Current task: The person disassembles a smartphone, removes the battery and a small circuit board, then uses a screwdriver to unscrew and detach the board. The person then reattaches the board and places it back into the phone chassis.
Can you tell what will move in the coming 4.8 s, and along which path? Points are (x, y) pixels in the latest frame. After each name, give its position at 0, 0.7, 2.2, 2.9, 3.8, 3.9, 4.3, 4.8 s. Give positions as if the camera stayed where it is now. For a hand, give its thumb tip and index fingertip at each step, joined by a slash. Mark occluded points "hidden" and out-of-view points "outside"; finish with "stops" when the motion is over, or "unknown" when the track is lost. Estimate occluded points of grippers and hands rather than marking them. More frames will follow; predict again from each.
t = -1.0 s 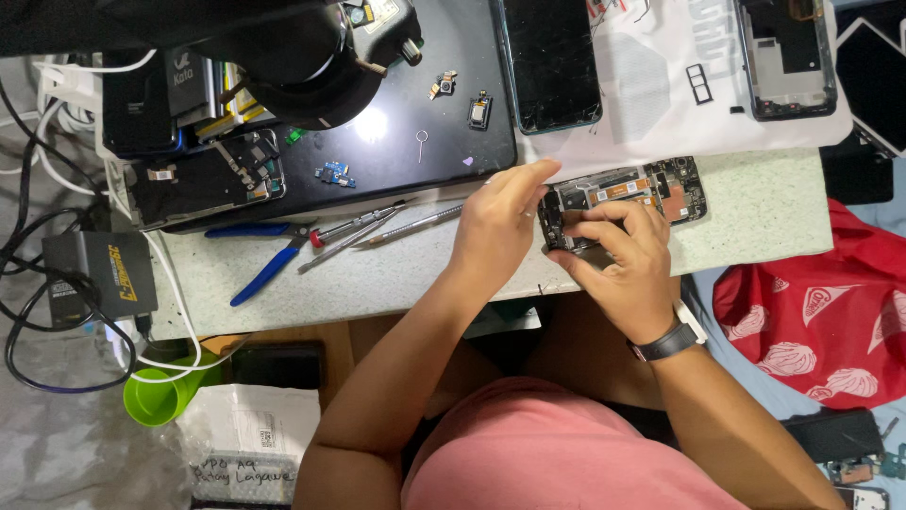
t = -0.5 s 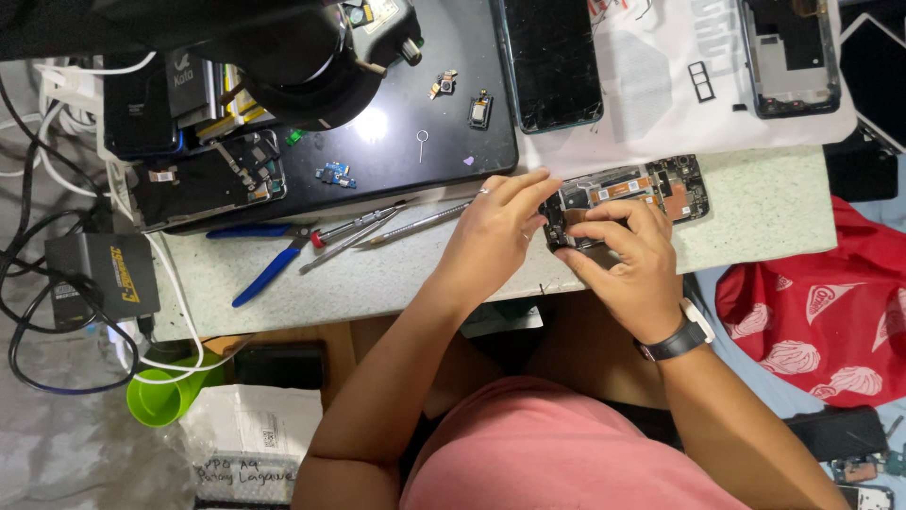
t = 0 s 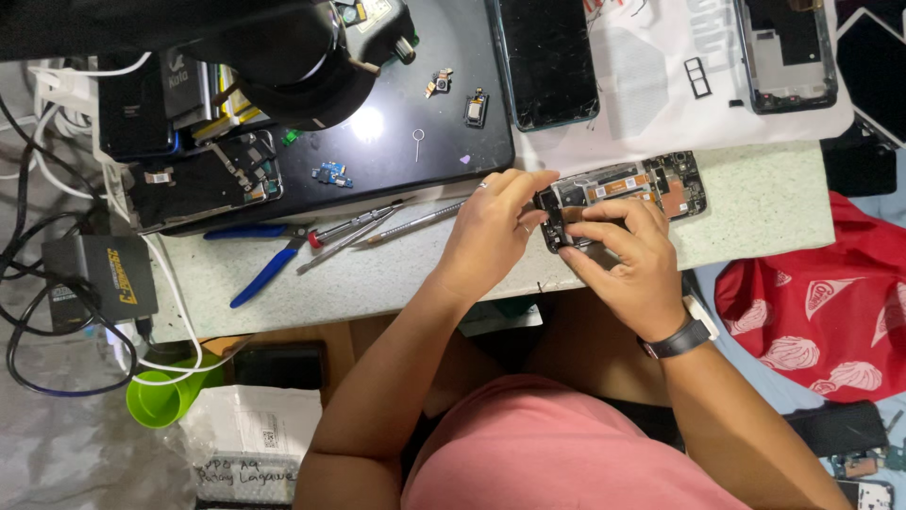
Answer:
small black circuit board: (552, 218) (552, 217) (554, 218) (559, 193) (553, 206) stops
left hand: (544, 215)/(555, 176) (540, 212)/(552, 170) (555, 220)/(570, 166) (555, 192)/(540, 148) (542, 204)/(528, 170) (541, 206)/(528, 172) (537, 206)/(537, 183) (534, 205)/(535, 197)
right hand: (566, 254)/(574, 231) (573, 251)/(576, 224) (557, 250)/(574, 230) (650, 212)/(660, 203) (585, 217)/(586, 190) (587, 212)/(585, 188) (584, 206)/(584, 183) (572, 208)/(578, 167)

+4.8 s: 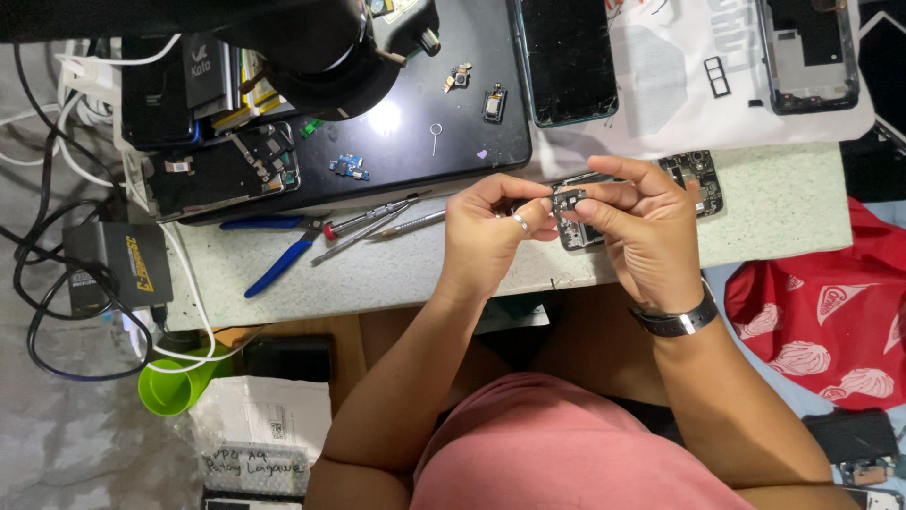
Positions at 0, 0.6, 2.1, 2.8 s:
small black circuit board: (561, 203) (561, 206) (574, 234) (553, 244)
left hand: (547, 200)/(549, 192) (542, 205)/(546, 197) (562, 245)/(555, 223) (549, 251)/(545, 241)
right hand: (586, 203)/(593, 162) (587, 203)/(597, 158) (591, 231)/(648, 215) (571, 247)/(605, 199)

